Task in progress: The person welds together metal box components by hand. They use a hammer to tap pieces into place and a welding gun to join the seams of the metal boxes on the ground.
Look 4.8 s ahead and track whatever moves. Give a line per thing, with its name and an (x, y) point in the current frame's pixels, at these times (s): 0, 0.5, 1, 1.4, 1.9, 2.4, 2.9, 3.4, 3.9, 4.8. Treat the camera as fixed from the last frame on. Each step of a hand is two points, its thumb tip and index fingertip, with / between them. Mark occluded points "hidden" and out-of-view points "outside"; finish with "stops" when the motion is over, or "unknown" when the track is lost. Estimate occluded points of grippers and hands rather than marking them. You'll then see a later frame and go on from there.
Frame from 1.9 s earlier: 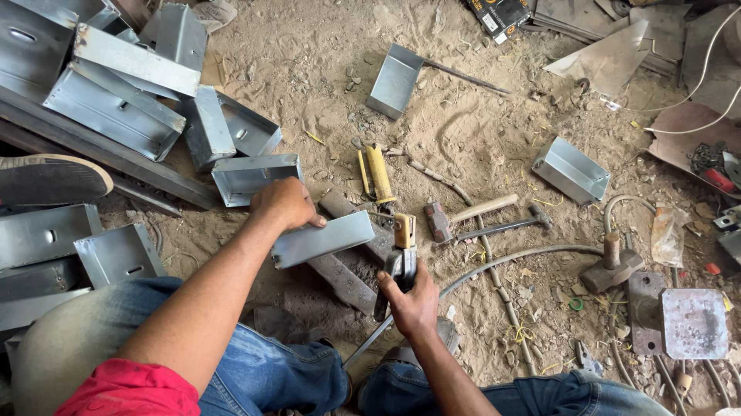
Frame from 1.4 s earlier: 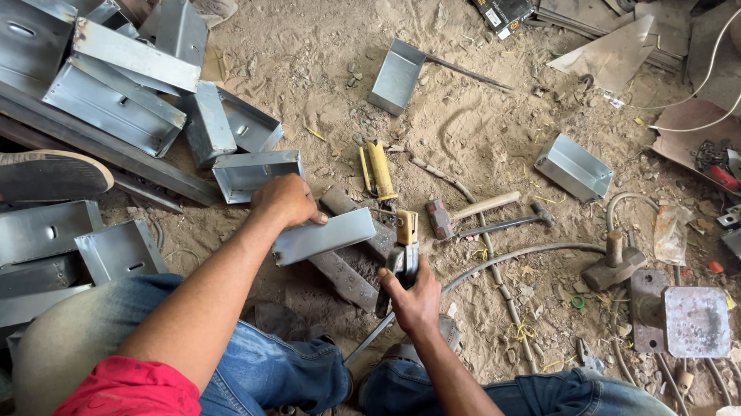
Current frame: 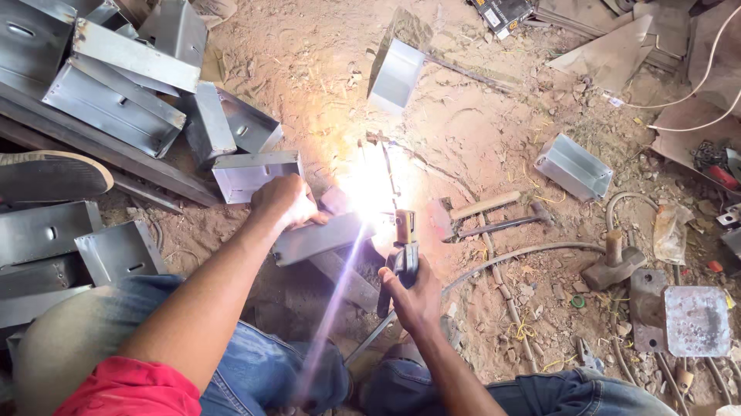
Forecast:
black and yellow welding electrode holder: (404, 254) (406, 253) (405, 255) (413, 255) (408, 256) (404, 253) (405, 254) (416, 253) stops
left hand: (326, 225)/(309, 210) (324, 224)/(307, 211) (322, 225)/(298, 220) (322, 227)/(304, 215) (325, 225)/(307, 215) (326, 225)/(309, 214) (323, 226)/(303, 216) (323, 225)/(304, 216) (323, 224)/(305, 210) (349, 251)/(337, 234)
right hand: (384, 272)/(401, 263) (384, 269)/(402, 266) (383, 273)/(397, 267) (390, 273)/(415, 258) (384, 272)/(405, 266) (384, 272)/(400, 267) (386, 274)/(398, 265) (393, 270)/(414, 261) (393, 271)/(410, 267) (396, 269)/(421, 258)

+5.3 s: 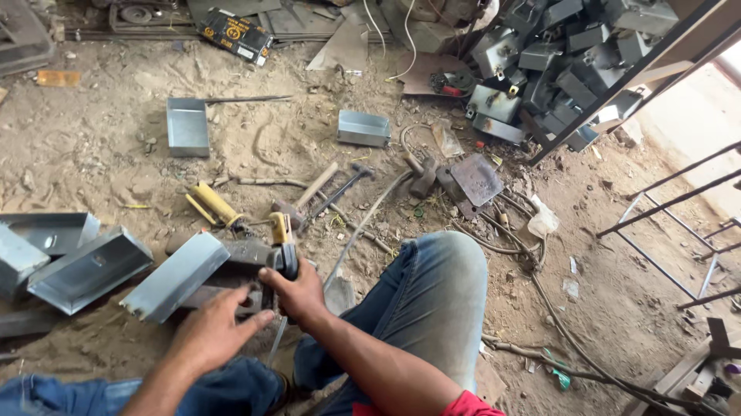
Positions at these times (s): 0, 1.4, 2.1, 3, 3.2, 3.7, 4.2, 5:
black and yellow welding electrode holder: (284, 254) (266, 252) (259, 262) stops
left hand: (270, 314)/(241, 287) (260, 313)/(244, 309) (255, 319)/(239, 313) (264, 323)/(240, 317) (263, 326)/(238, 321) (266, 327)/(241, 323) stops
right hand: (263, 271)/(280, 263) (252, 276)/(267, 271) (243, 286)/(260, 273) (245, 287)/(261, 275) (243, 286)/(257, 276) (244, 288)/(264, 275) (245, 289)/(265, 275) (251, 286)/(272, 270)

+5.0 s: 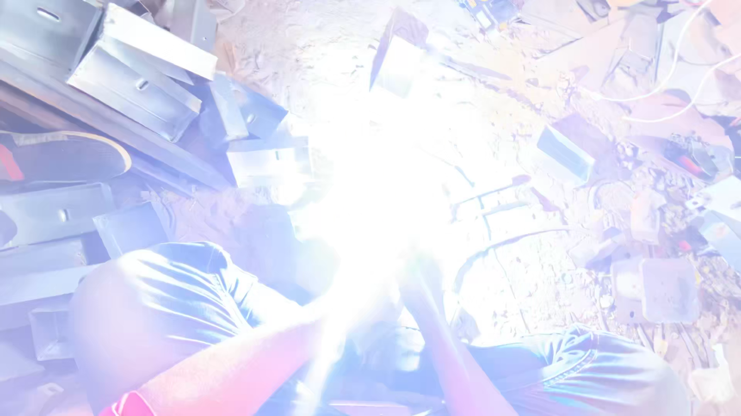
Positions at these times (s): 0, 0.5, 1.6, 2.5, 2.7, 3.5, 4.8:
black and yellow welding electrode holder: (411, 240) (411, 240) (426, 239) (418, 243) (417, 242) (413, 246) (418, 243)
left hand: (384, 301)/(371, 285) (386, 303)/(376, 288) (393, 298)/(383, 281) (396, 304)/(377, 287) (396, 304)/(376, 287) (394, 297)/(386, 282) (398, 307)/(377, 289)

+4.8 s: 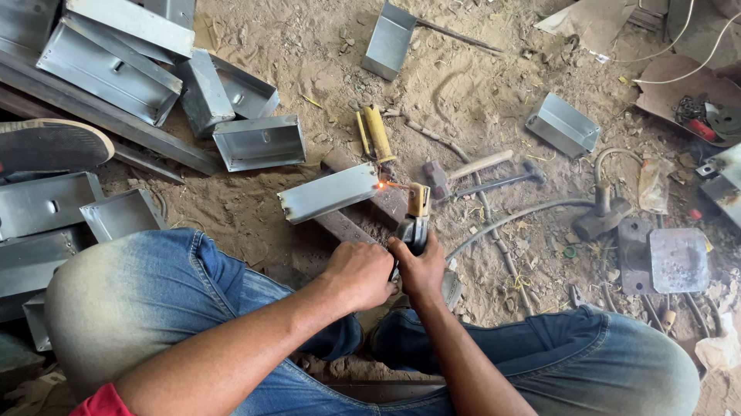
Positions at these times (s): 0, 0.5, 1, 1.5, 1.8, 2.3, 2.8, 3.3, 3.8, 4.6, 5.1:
black and yellow welding electrode holder: (415, 226) (413, 226) (401, 224) (407, 226) (410, 223) (413, 225) (420, 228) (426, 239) (427, 235) (426, 226) (410, 232)
left hand: (394, 294)/(372, 276) (394, 293)/(371, 277) (381, 290)/(368, 265) (372, 286)/(362, 262) (337, 288)/(327, 264) (317, 297)/(301, 283) (320, 296)/(297, 278) (320, 308)/(298, 289) (305, 310)/(288, 289) (313, 302)/(296, 281) (323, 315)/(293, 290)
right hand: (392, 240)/(406, 240) (391, 240)/(405, 240) (381, 238)/(404, 225) (385, 240)/(409, 239) (388, 240)/(410, 240) (389, 243)/(413, 242) (394, 245)/(418, 243) (397, 256)/(421, 248) (397, 258)/(424, 246) (397, 239)/(420, 238) (385, 249)/(409, 246)

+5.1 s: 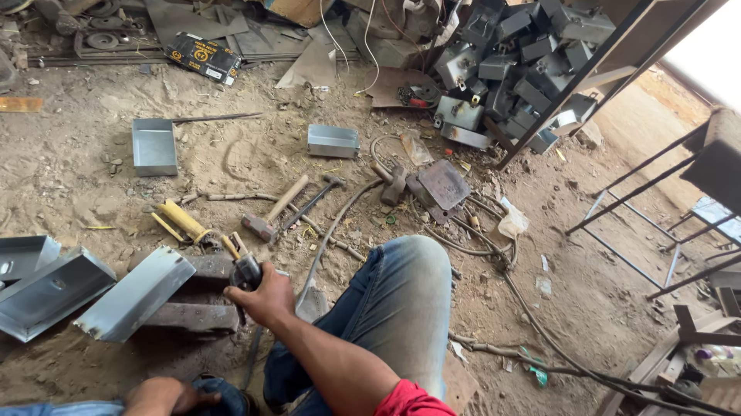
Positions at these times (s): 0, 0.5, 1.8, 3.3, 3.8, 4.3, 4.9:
galvanized metal box with welded corners: (135, 294) (135, 294) (135, 294) (151, 274) (158, 279) (154, 278) (147, 217)
black and yellow welding electrode holder: (244, 267) (258, 254) (247, 255) (251, 252) (250, 256) (247, 257) (258, 251)
left hand: (219, 392)/(181, 394) (217, 396)/(183, 379) (208, 378)/(201, 373) (156, 281)/(128, 255) (165, 284)/(143, 250) (156, 289)/(138, 269) (140, 243)/(128, 237)
right hand: (227, 292)/(254, 278) (238, 280)/(265, 261) (226, 276)/(256, 263) (229, 274)/(250, 269) (229, 276)/(253, 264) (225, 276)/(247, 268) (235, 268)/(253, 260)

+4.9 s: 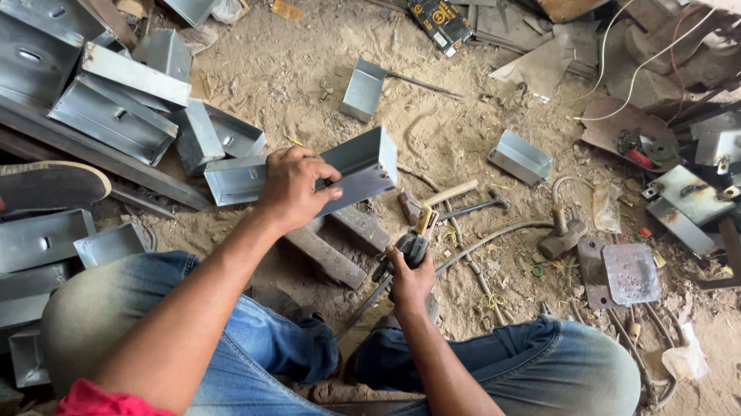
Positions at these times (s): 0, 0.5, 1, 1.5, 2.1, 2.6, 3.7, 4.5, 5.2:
galvanized metal box with welded corners: (351, 171) (383, 156) (390, 163) (395, 164) (400, 159) (340, 183) (340, 239) (297, 126) (247, 119)
black and yellow welding electrode holder: (416, 244) (417, 243) (418, 243) (414, 250) (415, 256) (421, 242) (420, 245) (428, 255) (406, 274)
left hand: (342, 195)/(337, 186) (350, 201)/(348, 186) (351, 207)/(348, 197) (363, 203)/(365, 202) (359, 201)/(362, 199) (342, 179)/(336, 172) (330, 238)/(343, 227) (304, 124)/(303, 125) (341, 118)/(349, 113)
right hand: (391, 249)/(405, 248) (393, 246)/(406, 247) (393, 248)/(406, 247) (393, 247)/(406, 248) (397, 251)/(408, 251) (394, 247)/(407, 247) (394, 250)/(406, 252) (402, 257)/(413, 261) (384, 278)/(396, 278)

